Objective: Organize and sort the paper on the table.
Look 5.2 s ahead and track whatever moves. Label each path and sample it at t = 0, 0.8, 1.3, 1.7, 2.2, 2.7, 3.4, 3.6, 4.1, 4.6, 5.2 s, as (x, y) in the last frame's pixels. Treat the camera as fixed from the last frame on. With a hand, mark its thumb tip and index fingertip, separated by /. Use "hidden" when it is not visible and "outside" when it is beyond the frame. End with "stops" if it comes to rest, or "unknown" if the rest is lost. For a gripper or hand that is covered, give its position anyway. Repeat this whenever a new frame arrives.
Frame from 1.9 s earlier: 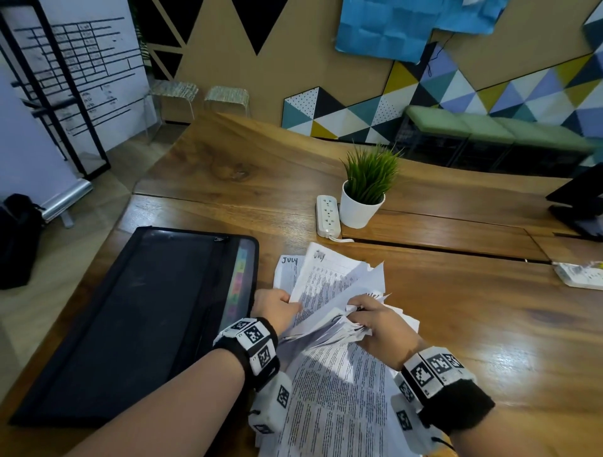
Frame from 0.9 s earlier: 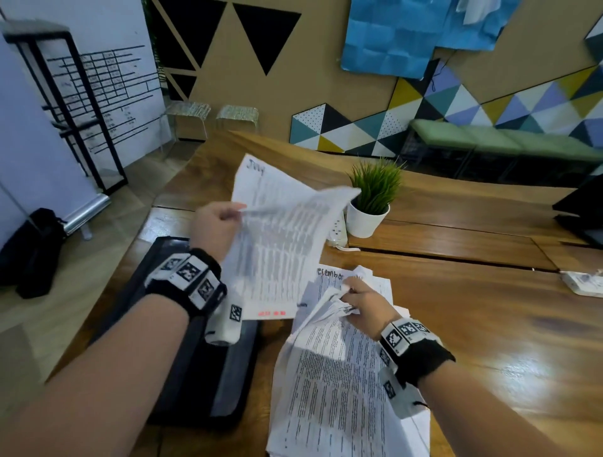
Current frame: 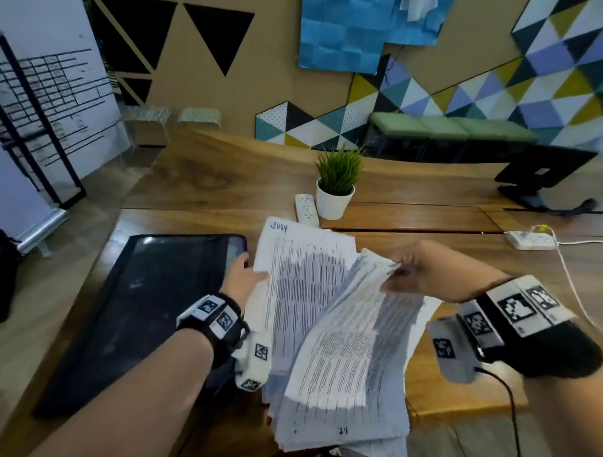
stack of printed papers: (351, 358) (323, 335) (318, 334) (320, 333) (333, 347) (330, 348) (326, 349) (324, 348) (324, 349) (324, 344) (323, 338)
left hand: (266, 276)/(257, 257) (289, 316)/(291, 297) (281, 318)/(281, 300) (286, 321)/(288, 302) (301, 327)/(310, 308) (279, 306)/(277, 305) (275, 294)/(275, 292) (281, 286)/(276, 299) (278, 279)/(280, 278) (279, 285)/(278, 285) (296, 264)/(295, 272)
right hand: (379, 290)/(379, 289) (330, 265)/(334, 240) (365, 325)/(385, 313) (351, 313)/(374, 303) (341, 292)/(344, 247) (342, 304)/(337, 293) (343, 316)/(331, 307) (339, 312)/(327, 298) (331, 309)/(329, 298) (333, 311)/(330, 297) (324, 303)/(320, 294)

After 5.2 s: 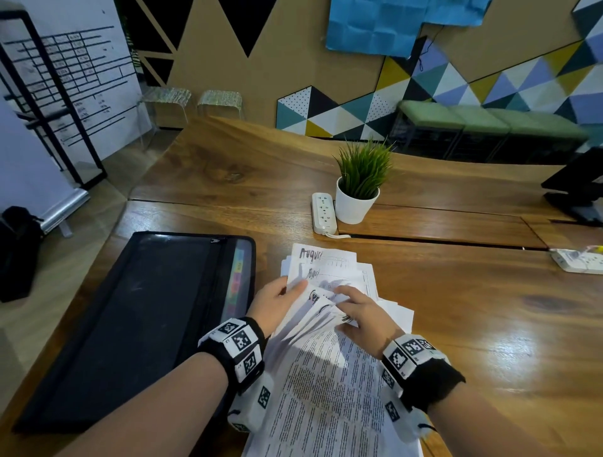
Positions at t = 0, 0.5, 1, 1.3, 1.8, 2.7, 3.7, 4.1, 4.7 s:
stack of printed papers: (332, 367) (335, 367) (338, 362) (334, 367) (348, 407) (346, 395) (335, 383) stops
printed sheets labeled August: (322, 264) (318, 276) (304, 263) (260, 223) (258, 205) (325, 304) hidden hidden hidden
left hand: (307, 281)/(305, 288) (294, 272)/(286, 254) (267, 266)/(266, 266) (219, 198)/(220, 204) (203, 173)/(209, 183) (303, 329)/(311, 331) (300, 319)/(285, 299) (292, 316)/(291, 309) (285, 315)/(294, 319)
right hand: (336, 325)/(332, 314) (341, 325)/(336, 307) (341, 316)/(333, 299) (340, 312)/(334, 296) (409, 348)/(398, 347) (352, 321)/(346, 295) (349, 346)/(339, 342) (355, 338)/(350, 339) (345, 338)/(338, 334)

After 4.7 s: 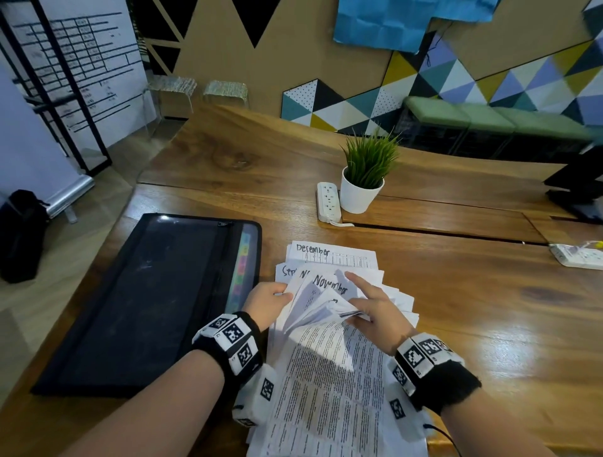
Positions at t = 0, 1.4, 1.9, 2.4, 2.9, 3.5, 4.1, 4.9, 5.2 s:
stack of printed papers: (334, 363) (340, 359) (339, 356) (340, 359) (342, 356) (374, 379) (349, 354) stops
printed sheets labeled September: hidden (318, 277) (317, 280) (311, 273) (231, 189) (311, 300) hidden hidden hidden
left hand: (289, 295)/(298, 300) (319, 292)/(312, 298) (313, 300)/(310, 282) (276, 279)/(280, 279) (171, 152)/(173, 152) (284, 277)/(288, 281) (317, 330)/(321, 315) (294, 290)/(300, 291) (313, 296)/(312, 290)
right hand: (347, 318)/(341, 314) (351, 314)/(344, 306) (362, 316)/(349, 310) (359, 306)/(342, 297) (360, 289)/(344, 284) (427, 299)/(419, 297) (357, 292)/(354, 276) (373, 330)/(355, 319) (369, 321)/(354, 308)

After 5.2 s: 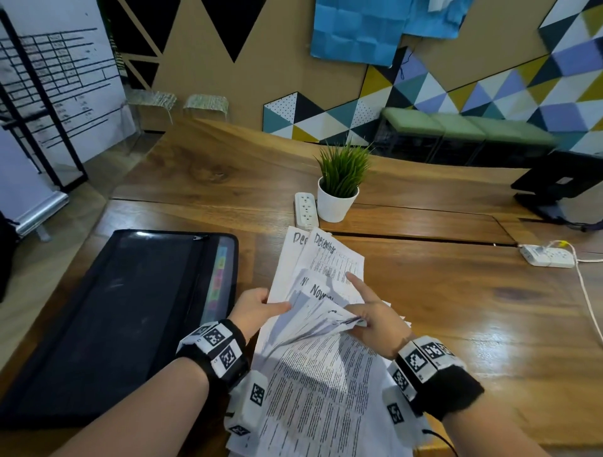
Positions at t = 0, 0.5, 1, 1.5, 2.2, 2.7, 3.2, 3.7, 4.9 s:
stack of printed papers: (322, 363) (325, 365) (324, 364) (327, 363) (321, 373) (308, 362) (322, 389) (327, 378) (325, 345)
printed sheets labeled October: hidden hidden hidden hidden (286, 243) (227, 206) (235, 195) hidden hidden
left hand: (289, 307)/(288, 301) (304, 302)/(313, 325) (285, 286)/(292, 289) (291, 283)/(302, 303) (255, 269)/(267, 246) (193, 207)/(208, 179) (198, 200)/(199, 166) (296, 318)/(306, 319) (274, 303)/(268, 302)
right hand: (344, 330)/(329, 318) (344, 329)/(326, 319) (350, 332)/(332, 321) (355, 332)/(337, 324) (345, 324)/(330, 313) (331, 315)/(313, 302) (370, 337)/(361, 341) (363, 322)/(353, 313) (365, 318)/(359, 306)

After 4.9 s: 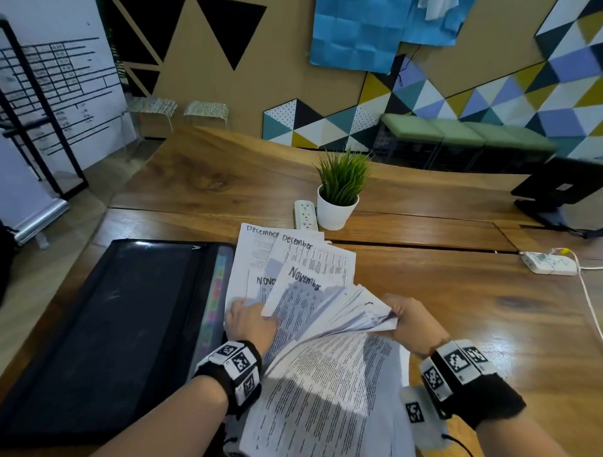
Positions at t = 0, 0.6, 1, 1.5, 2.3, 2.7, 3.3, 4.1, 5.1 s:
stack of printed papers: (325, 358) (325, 361) (324, 351) (320, 350) (320, 339) (314, 311) (333, 245) (332, 284) (329, 268)
left hand: (273, 315)/(267, 313) (273, 331)/(261, 305) (256, 293)/(248, 285) (260, 320)/(258, 320) (276, 350)/(270, 337) (271, 318)/(271, 297) (300, 245)/(293, 233) (301, 258)/(295, 247) (306, 265)/(296, 257)
right hand: (367, 331)/(360, 319) (362, 324)/(354, 312) (363, 313)/(357, 302) (343, 292)/(338, 284) (346, 368)/(382, 352) (347, 332)/(354, 332) (368, 252)/(372, 233) (372, 239)/(358, 202) (344, 284)/(351, 281)

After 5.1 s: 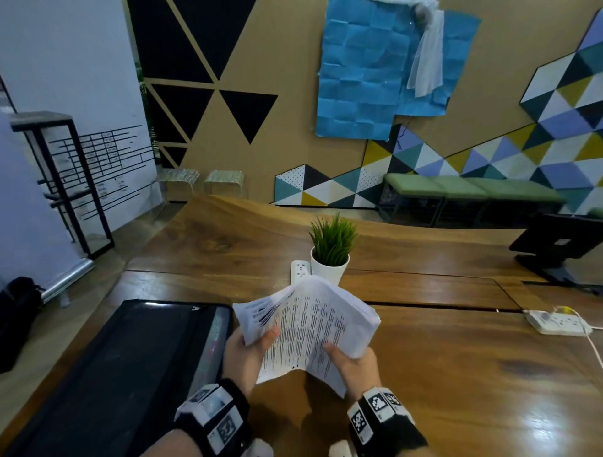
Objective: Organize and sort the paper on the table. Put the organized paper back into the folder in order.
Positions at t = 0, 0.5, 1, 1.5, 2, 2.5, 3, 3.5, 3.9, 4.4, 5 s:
stack of printed papers: (306, 330) (301, 338) (289, 408) (281, 425) (305, 396) (301, 398) (300, 399) (300, 397) (294, 405) (287, 405) (287, 401)
black expanding file folder: (132, 379) (132, 379) (132, 379) (132, 379) (116, 394) (131, 394) (142, 395) (144, 393) stops
left hand: (283, 327)/(276, 319) (264, 350)/(261, 346) (249, 409)/(242, 394) (247, 447)/(250, 423) (213, 420)/(175, 374) (181, 370)/(190, 327) (192, 367)/(208, 347) (197, 369)/(214, 346) (203, 368)/(222, 347) stops
right hand: (322, 346)/(329, 343) (320, 355)/(324, 345) (326, 426)/(339, 394) (325, 455)/(341, 410) (344, 419)/(355, 401) (349, 413)/(349, 400) (344, 417)/(349, 402) (345, 414)/(352, 399) (338, 420)/(338, 396) (318, 407)/(340, 406) (320, 411)/(347, 373)

